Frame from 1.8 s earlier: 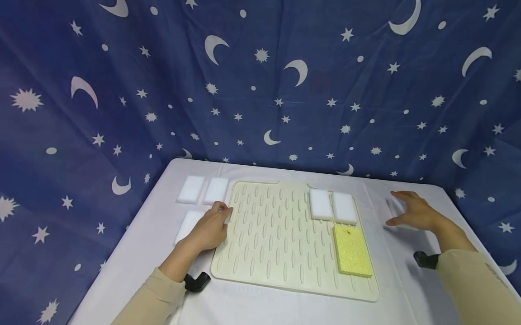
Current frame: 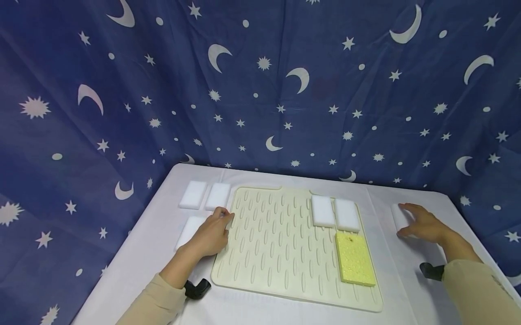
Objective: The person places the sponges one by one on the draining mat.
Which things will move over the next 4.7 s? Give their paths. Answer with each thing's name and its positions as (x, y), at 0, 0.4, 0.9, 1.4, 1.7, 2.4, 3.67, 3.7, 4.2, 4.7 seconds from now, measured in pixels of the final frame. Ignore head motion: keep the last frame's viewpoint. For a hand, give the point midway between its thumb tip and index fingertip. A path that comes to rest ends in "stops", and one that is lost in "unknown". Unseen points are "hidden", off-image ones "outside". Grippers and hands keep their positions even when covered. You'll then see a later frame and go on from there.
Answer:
white rectangular sponge: (403, 218) (403, 218) (402, 220) (397, 219) (395, 217) (387, 219) (367, 228) (367, 228) (359, 232) (350, 236)
right hand: (399, 219) (399, 219) (397, 221) (389, 219) (386, 219) (377, 220) (358, 228) (358, 228) (350, 232) (340, 236)

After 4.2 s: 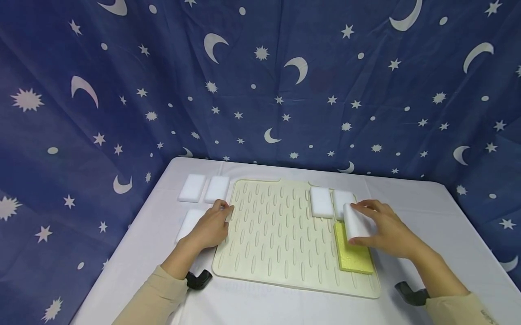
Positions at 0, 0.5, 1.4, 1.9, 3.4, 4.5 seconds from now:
white rectangular sponge: (357, 223) (348, 227) (331, 234) (327, 236) (325, 240) (325, 241)
right hand: (348, 223) (339, 227) (321, 234) (318, 236) (315, 239) (321, 226)

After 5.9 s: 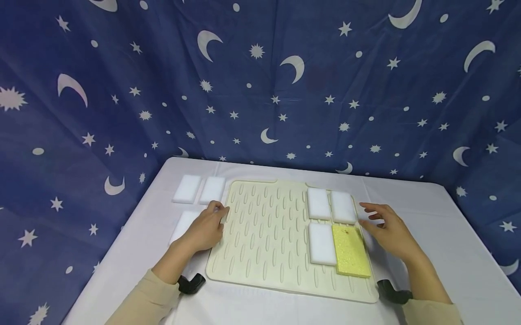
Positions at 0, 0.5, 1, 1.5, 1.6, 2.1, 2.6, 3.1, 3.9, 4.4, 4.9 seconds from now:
white rectangular sponge: (184, 227) (184, 227) (184, 227) (184, 227) (184, 227) (184, 227) (184, 227) (184, 227) (189, 231) (195, 229) (208, 227)
right hand: (359, 211) (360, 218) (357, 224) stops

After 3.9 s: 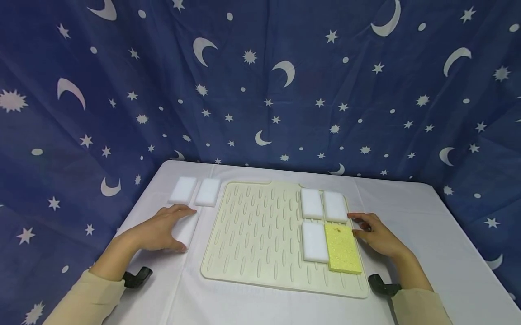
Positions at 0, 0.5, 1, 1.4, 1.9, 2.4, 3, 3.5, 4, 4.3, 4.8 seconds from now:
white rectangular sponge: (185, 229) (190, 227) (203, 225) (214, 221) (227, 216) (240, 212) (259, 208) (273, 205) (281, 202) (284, 200) (288, 201)
left hand: (191, 230) (197, 226) (210, 224) (221, 221) (234, 215) (248, 212) (265, 208) (278, 205) (286, 202) (289, 201) (292, 200)

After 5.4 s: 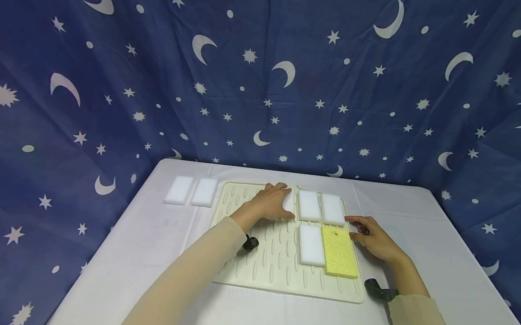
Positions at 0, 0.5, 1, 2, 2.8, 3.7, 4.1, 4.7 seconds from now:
left hand: (292, 203) (292, 203) (288, 202) (268, 198) (244, 195) (218, 190) (213, 191) (214, 193)

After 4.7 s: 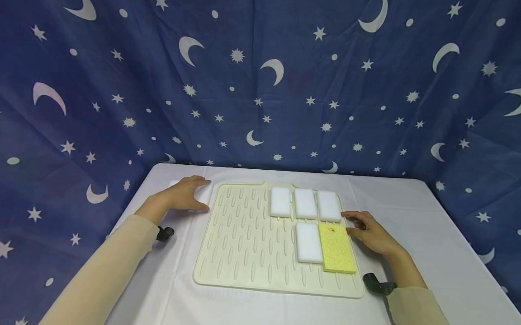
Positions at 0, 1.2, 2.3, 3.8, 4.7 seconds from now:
white rectangular sponge: hidden (203, 193) (219, 200) (256, 228) (276, 237)
left hand: (209, 195) (208, 194) (227, 200) (265, 228) (284, 236)

